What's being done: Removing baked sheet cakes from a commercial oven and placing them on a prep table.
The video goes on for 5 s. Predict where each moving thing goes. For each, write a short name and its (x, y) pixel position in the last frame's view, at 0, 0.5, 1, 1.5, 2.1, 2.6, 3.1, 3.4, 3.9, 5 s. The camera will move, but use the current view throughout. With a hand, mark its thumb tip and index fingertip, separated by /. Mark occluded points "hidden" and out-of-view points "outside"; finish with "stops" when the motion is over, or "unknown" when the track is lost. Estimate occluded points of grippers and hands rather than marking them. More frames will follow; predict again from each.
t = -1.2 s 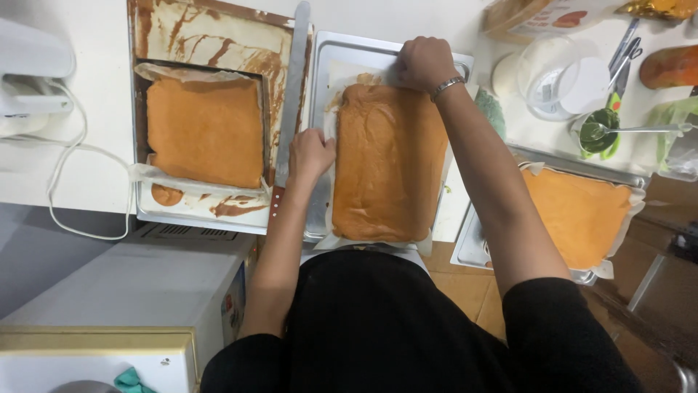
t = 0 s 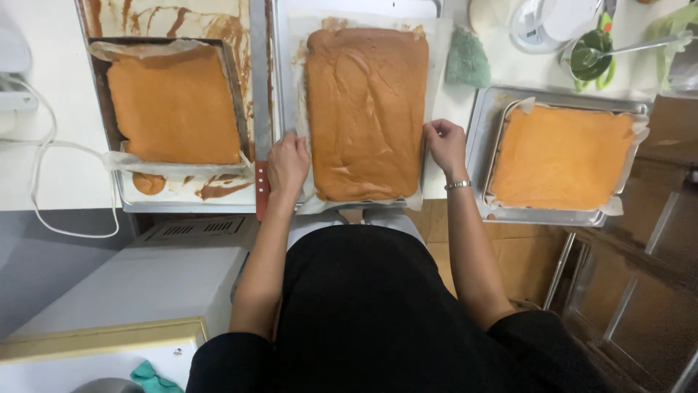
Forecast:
large brown sheet cake on parchment paper: (365, 114) (367, 120) (366, 121) (366, 120) (367, 121) (374, 123) (371, 119) (367, 123) (377, 124) (393, 128)
left hand: (302, 137)/(297, 142) (301, 147)/(294, 150) (302, 175)/(296, 180) (304, 201)/(297, 205) (302, 201)/(296, 205) (343, 218)/(343, 191) (345, 226)/(349, 199) (351, 224)/(349, 196) (335, 167)/(316, 151) (328, 165)/(324, 167)
right hand: (427, 123)/(426, 130) (432, 136)/(437, 140) (424, 159)/(427, 162) (415, 195)/(419, 202) (415, 201)/(416, 212) (396, 218)/(401, 194) (394, 222)/(404, 195) (379, 222)/(379, 196) (414, 161)/(433, 145) (445, 170)/(450, 173)

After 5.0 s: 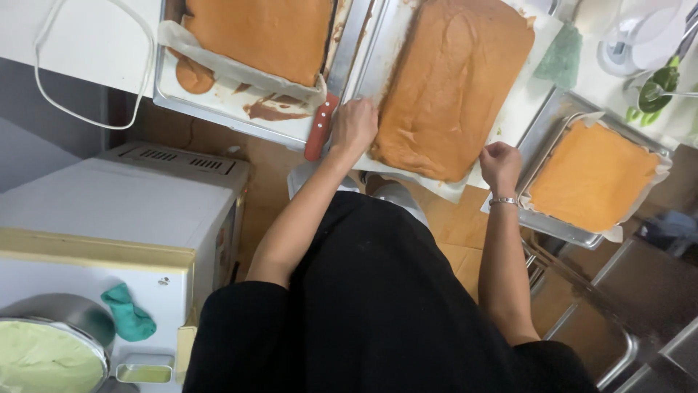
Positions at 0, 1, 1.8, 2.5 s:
large brown sheet cake on parchment paper: (449, 87) (473, 71) (457, 67) (414, 73)
left hand: (375, 109)/(369, 110) (437, 121)/(448, 108) (398, 107)/(405, 88) (413, 81)/(416, 43)
right hand: (481, 147)/(483, 152) (442, 134)/(481, 101) (418, 122)/(450, 90) (478, 69)/(481, 74)

